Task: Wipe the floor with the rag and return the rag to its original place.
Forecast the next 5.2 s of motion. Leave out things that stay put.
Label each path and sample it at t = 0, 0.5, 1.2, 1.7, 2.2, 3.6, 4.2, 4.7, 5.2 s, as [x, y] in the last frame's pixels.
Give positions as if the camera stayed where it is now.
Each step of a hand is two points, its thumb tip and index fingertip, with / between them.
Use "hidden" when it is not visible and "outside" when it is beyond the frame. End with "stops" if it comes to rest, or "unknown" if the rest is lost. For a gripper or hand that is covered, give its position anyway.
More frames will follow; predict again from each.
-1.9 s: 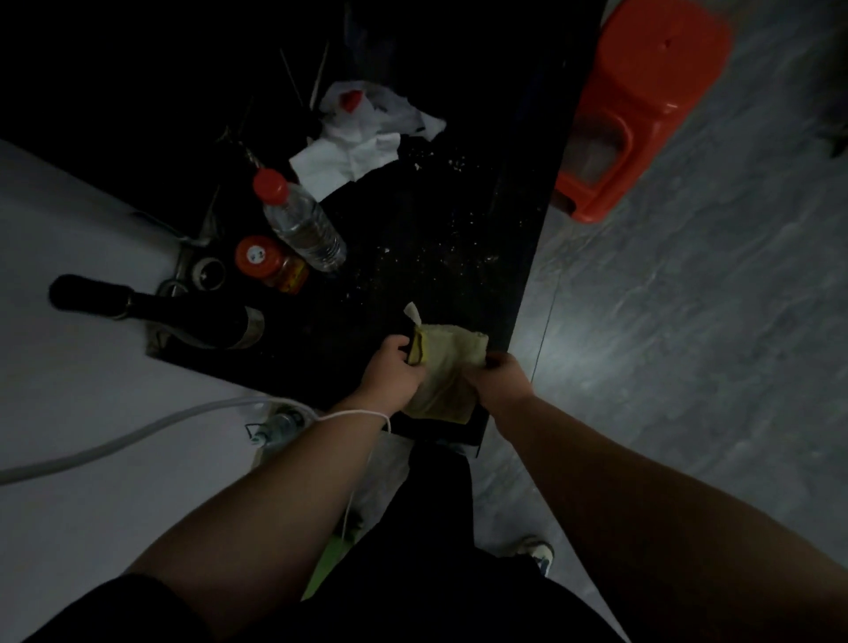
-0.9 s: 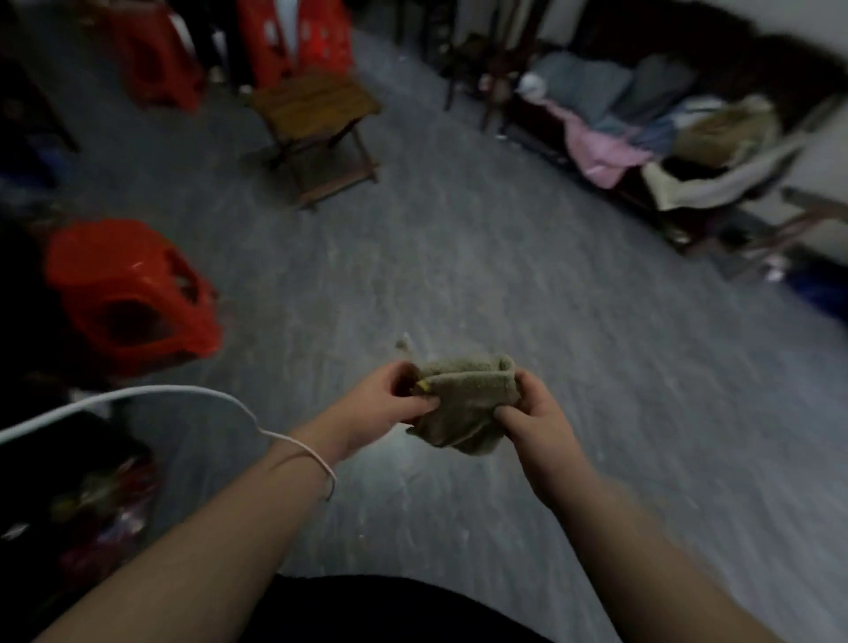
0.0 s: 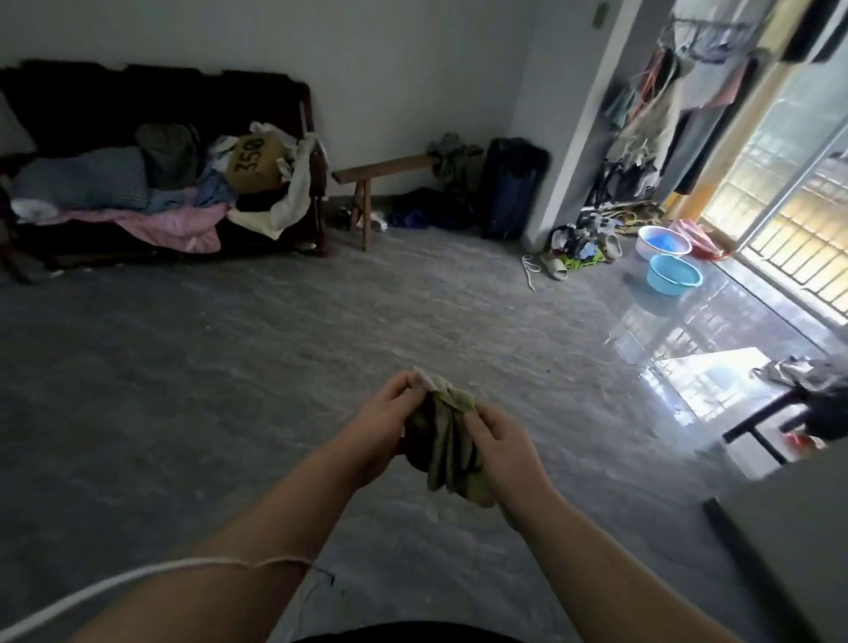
olive-green rag with yellow trim: [448, 440] [534, 388] [699, 360] [659, 321] [638, 271] [743, 281] [705, 293] [667, 354] [672, 372]
left hand: [428, 385]/[437, 397] [485, 327]/[505, 346] [697, 322]/[706, 333] [671, 284]/[667, 303] [655, 233]/[652, 235] [747, 266]/[747, 271] [698, 286]/[694, 287] [648, 337]/[654, 344] [644, 359]/[662, 365]
right hand: [464, 411]/[452, 414] [614, 373]/[593, 373] [721, 354]/[722, 354] [674, 308]/[675, 301] [668, 269]/[655, 273] [767, 282]/[752, 295] [718, 307]/[706, 306] [692, 371]/[682, 364] [695, 394]/[688, 388]

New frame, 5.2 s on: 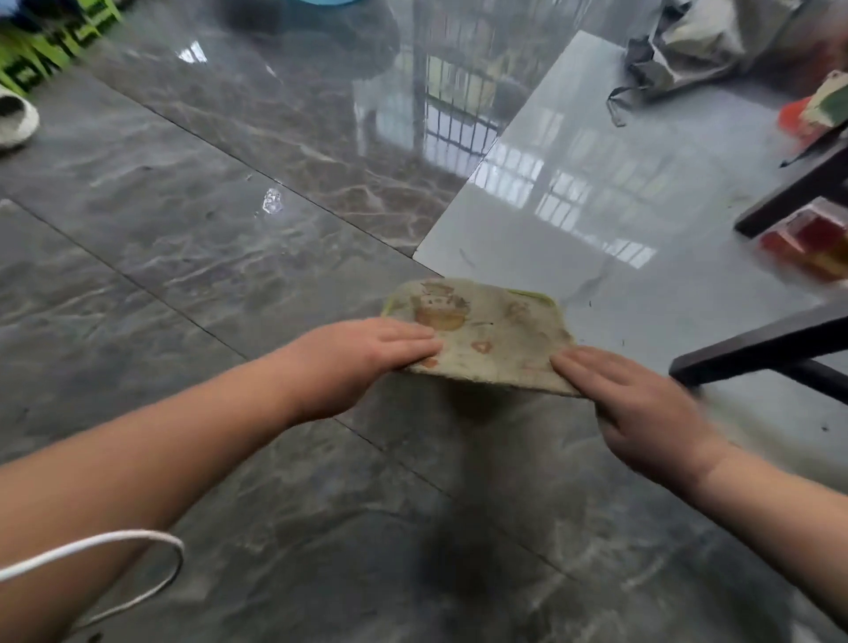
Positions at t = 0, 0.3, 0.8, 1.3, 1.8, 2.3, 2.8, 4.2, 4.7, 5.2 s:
olive-green rag with yellow trim: [484, 337] [465, 424] [470, 436] [465, 463] [454, 530] [511, 414] [533, 352] [343, 469] [288, 348] [246, 282]
left hand: [365, 351]/[435, 332] [396, 481]/[438, 456] [445, 445]/[450, 397] [461, 461]/[463, 407] [449, 553]/[464, 497] [512, 415]/[528, 377] [537, 340]/[547, 308] [337, 481]/[323, 431] [280, 350]/[263, 312] [238, 283]/[220, 250]
right hand: [604, 394]/[559, 357] [562, 518]/[525, 487] [509, 470]/[496, 420] [474, 462]/[487, 413] [469, 536]/[496, 490] [525, 410]/[554, 374] [543, 339]/[569, 307] [348, 474]/[341, 422] [288, 343]/[279, 304] [243, 276]/[234, 243]

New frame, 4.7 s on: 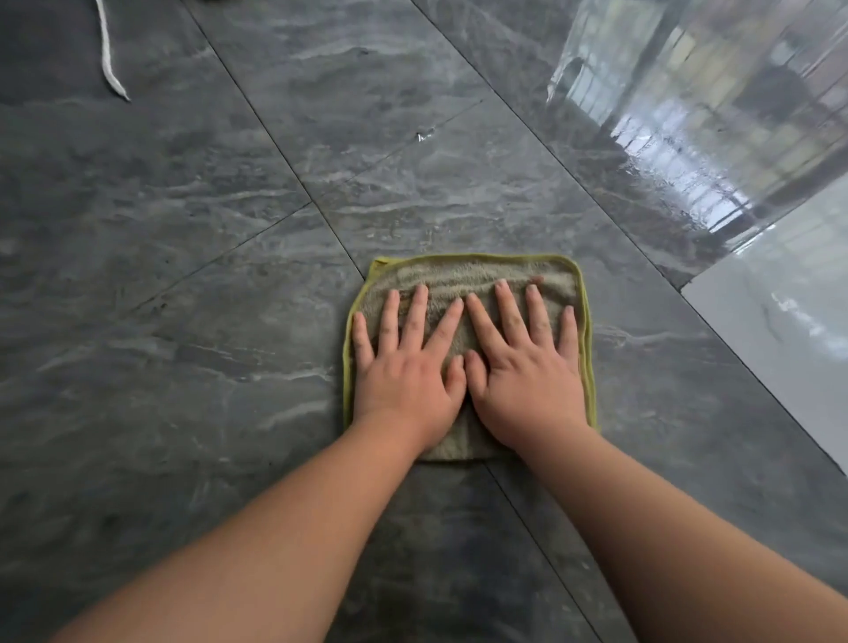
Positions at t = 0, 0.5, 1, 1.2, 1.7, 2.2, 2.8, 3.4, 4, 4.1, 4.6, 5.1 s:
olive-green rag with yellow trim: [468, 358] [441, 245] [431, 203] [431, 202] [431, 201] [432, 205] [405, 269] [241, 328] [465, 372] [529, 346] [584, 279] [292, 213]
left hand: [457, 357]/[453, 296] [431, 242]/[424, 191] [423, 202]/[412, 158] [424, 208]/[413, 162] [425, 216]/[413, 168] [426, 214]/[416, 172] [393, 283]/[395, 234] [225, 353]/[213, 299] [466, 385]/[450, 327] [531, 357]/[522, 297] [579, 278]/[606, 235] [279, 219]/[271, 180]
right hand: [471, 352]/[476, 293] [442, 237]/[444, 187] [433, 193]/[432, 148] [434, 195]/[432, 152] [436, 207]/[437, 166] [435, 206]/[436, 164] [410, 281]/[423, 230] [237, 343]/[239, 290] [480, 394]/[488, 339] [542, 370]/[559, 317] [593, 292]/[640, 259] [285, 207]/[298, 158]

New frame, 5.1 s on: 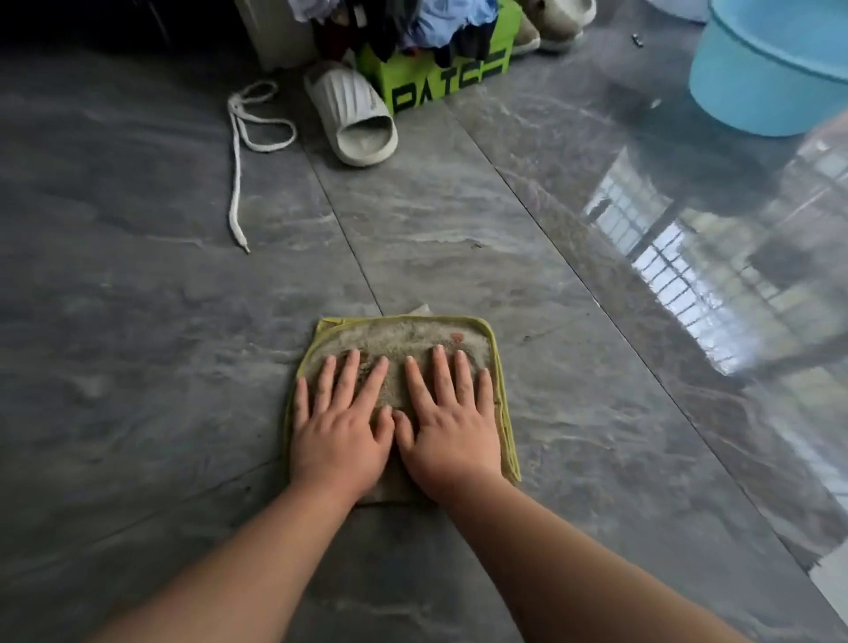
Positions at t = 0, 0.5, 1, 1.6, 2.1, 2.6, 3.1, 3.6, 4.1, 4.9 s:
olive-green rag with yellow trim: [399, 407] [388, 312] [388, 266] [469, 426] [538, 516] [536, 321] [536, 220] [551, 270] [673, 372] [712, 286]
left hand: [385, 411]/[379, 363] [379, 307]/[365, 266] [379, 262]/[369, 223] [465, 436]/[446, 381] [533, 538]/[532, 465] [527, 325]/[536, 281] [528, 219]/[538, 188] [551, 271]/[550, 235] [677, 376]/[691, 327] [719, 283]/[726, 249]
right hand: [399, 408]/[414, 353] [388, 305]/[394, 264] [388, 260]/[393, 222] [476, 434]/[481, 381] [546, 542]/[559, 475] [538, 326]/[554, 285] [539, 220]/[552, 191] [558, 271]/[566, 234] [687, 387]/[702, 343] [729, 289]/[744, 256]

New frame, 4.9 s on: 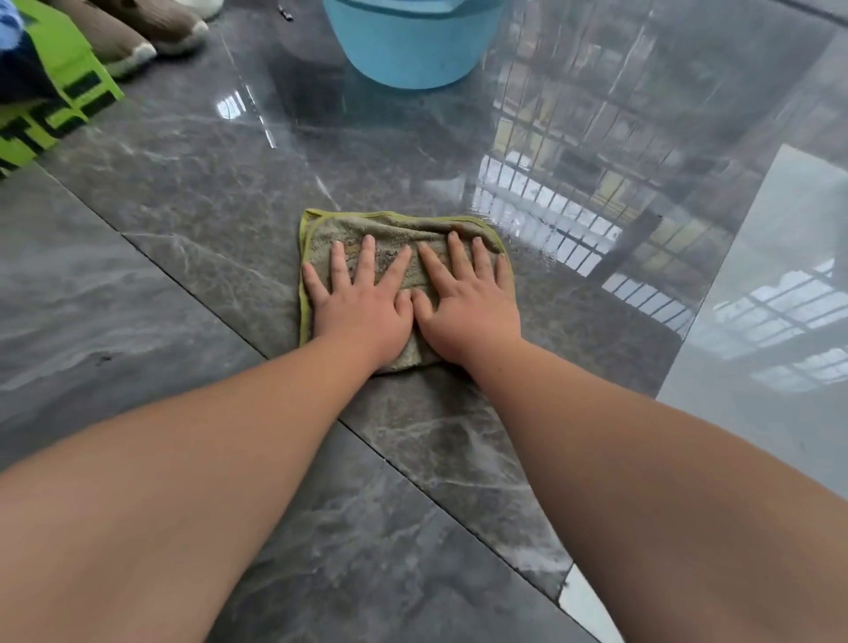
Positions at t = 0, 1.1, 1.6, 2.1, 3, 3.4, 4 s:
olive-green rag with yellow trim: [405, 289] [331, 600] outside outside outside outside outside
left hand: [407, 284]/[404, 240] [319, 631]/[339, 545] outside outside outside outside outside
right hand: [416, 289]/[425, 241] outside/[387, 557] outside outside outside outside/[293, 603] outside

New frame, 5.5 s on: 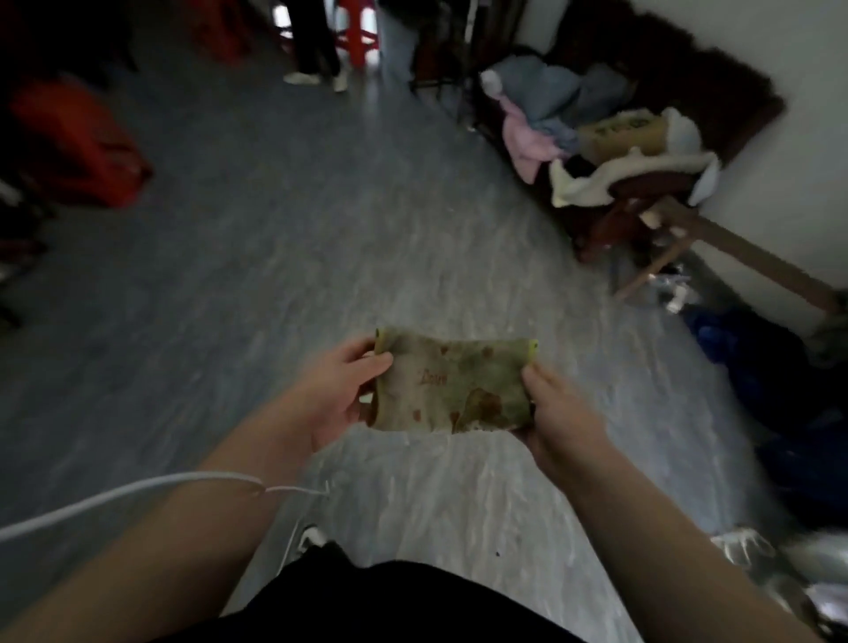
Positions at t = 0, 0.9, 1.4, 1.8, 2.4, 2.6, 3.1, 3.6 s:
olive-green rag with yellow trim: [453, 383] [27, 189] outside outside outside outside outside outside
left hand: [390, 361]/[406, 348] outside outside outside outside outside outside outside
right hand: [521, 369]/[498, 363] [55, 186]/[17, 172] outside outside outside outside outside outside

